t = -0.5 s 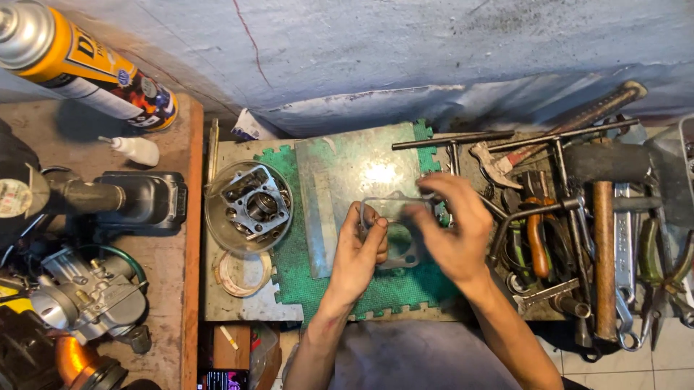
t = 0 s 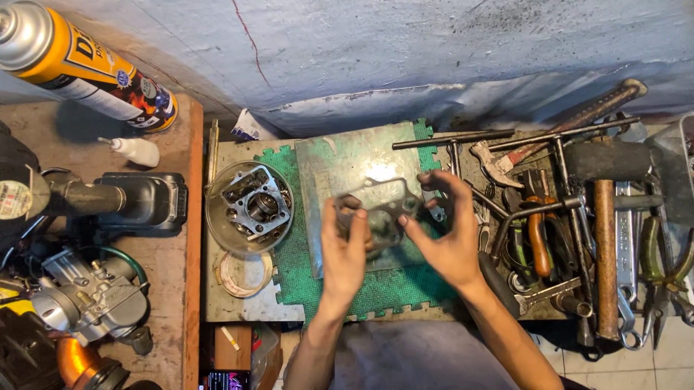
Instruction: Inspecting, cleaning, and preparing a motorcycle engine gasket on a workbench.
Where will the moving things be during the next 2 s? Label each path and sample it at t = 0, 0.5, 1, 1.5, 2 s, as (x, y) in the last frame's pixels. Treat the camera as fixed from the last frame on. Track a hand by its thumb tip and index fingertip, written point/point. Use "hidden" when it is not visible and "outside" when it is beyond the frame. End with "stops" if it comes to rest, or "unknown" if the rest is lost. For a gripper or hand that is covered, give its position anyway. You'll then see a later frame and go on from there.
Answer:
gray metal engine gasket: (380, 217) (395, 218) (384, 211) (400, 211) (400, 219)
left hand: (366, 214)/(361, 208) (387, 221)/(385, 219) (372, 213)/(371, 210) (369, 223)/(368, 227) (370, 239)/(374, 214)
right hand: (407, 217)/(438, 173) (401, 230)/(413, 169) (392, 241)/(405, 172) (438, 211)/(430, 213) (431, 217)/(426, 220)

